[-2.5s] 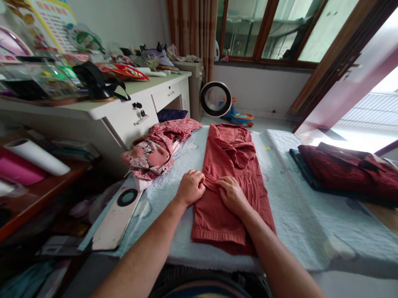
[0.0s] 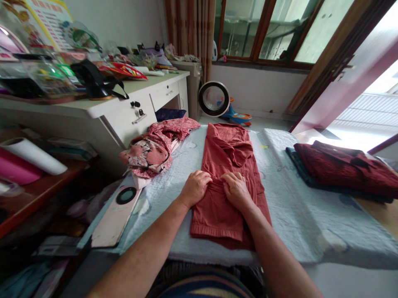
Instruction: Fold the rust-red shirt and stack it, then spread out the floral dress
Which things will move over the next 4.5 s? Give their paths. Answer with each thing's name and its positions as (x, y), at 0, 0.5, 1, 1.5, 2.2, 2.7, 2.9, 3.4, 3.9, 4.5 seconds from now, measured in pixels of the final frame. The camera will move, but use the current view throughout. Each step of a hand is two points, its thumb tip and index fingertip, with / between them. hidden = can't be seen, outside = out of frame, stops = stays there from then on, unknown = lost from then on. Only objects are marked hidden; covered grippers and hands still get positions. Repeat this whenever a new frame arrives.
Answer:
left hand: (209, 184)/(213, 184) (214, 187)/(215, 188) (214, 188)/(214, 189) (213, 185)/(215, 184) (211, 185)/(215, 178) (205, 180)/(212, 177) (205, 180)/(212, 177) (205, 180)/(211, 177) (203, 175)/(209, 175) (202, 177)/(210, 175)
right hand: (225, 183)/(220, 181) (225, 182)/(220, 182) (228, 180)/(224, 181) (222, 185)/(213, 186) (225, 190)/(215, 190) (214, 195)/(207, 186) (215, 195)/(208, 187) (223, 192)/(220, 197) (214, 195)/(204, 186) (218, 197)/(208, 193)

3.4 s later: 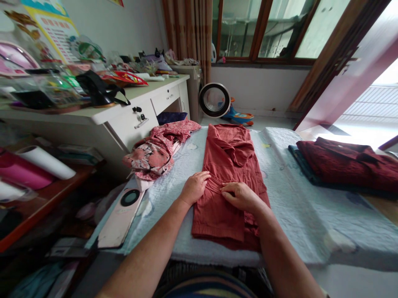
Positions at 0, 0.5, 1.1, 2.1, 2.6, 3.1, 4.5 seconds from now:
right hand: (224, 192)/(221, 198) (215, 195)/(205, 186) (219, 197)/(209, 194) (224, 191)/(222, 197) (215, 198)/(206, 191) (214, 198)/(206, 187) (224, 193)/(221, 198)

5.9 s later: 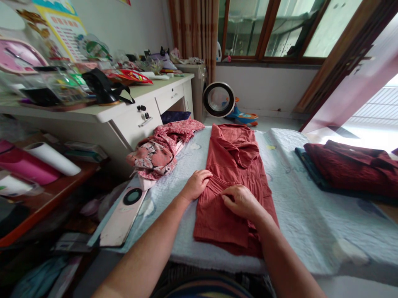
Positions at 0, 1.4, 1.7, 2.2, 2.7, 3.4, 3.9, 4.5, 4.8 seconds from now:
right hand: (225, 196)/(222, 201) (223, 196)/(219, 198) (224, 193)/(225, 201) (219, 197)/(211, 193) (221, 198)/(215, 198) (224, 193)/(228, 202) (224, 193)/(220, 196) (220, 198)/(213, 197) (221, 196)/(217, 198)

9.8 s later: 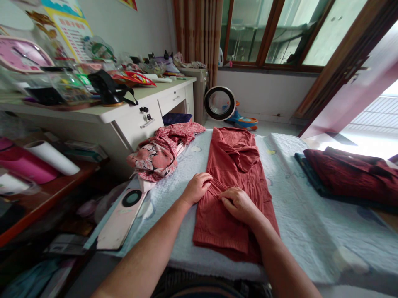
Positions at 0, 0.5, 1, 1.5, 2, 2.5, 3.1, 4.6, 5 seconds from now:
right hand: (223, 198)/(218, 202) (223, 197)/(225, 207) (222, 198)/(215, 197) (222, 199)/(216, 201) (223, 198)/(223, 204) (223, 198)/(217, 198) (222, 200)/(216, 201) (222, 201)/(213, 198) (222, 202)/(212, 198)

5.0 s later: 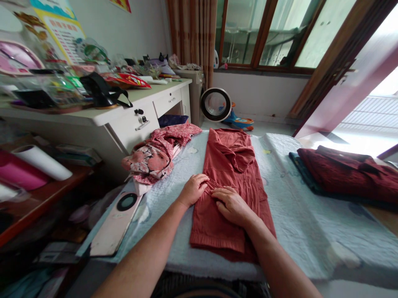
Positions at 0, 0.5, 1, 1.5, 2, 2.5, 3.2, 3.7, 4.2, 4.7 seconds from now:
right hand: (218, 202)/(209, 199) (220, 199)/(217, 204) (221, 197)/(225, 206) (219, 198)/(213, 200) (218, 200)/(211, 200) (220, 197)/(217, 203) (221, 196)/(226, 208) (220, 200)/(212, 198) (220, 198)/(218, 204) (224, 197)/(229, 207)

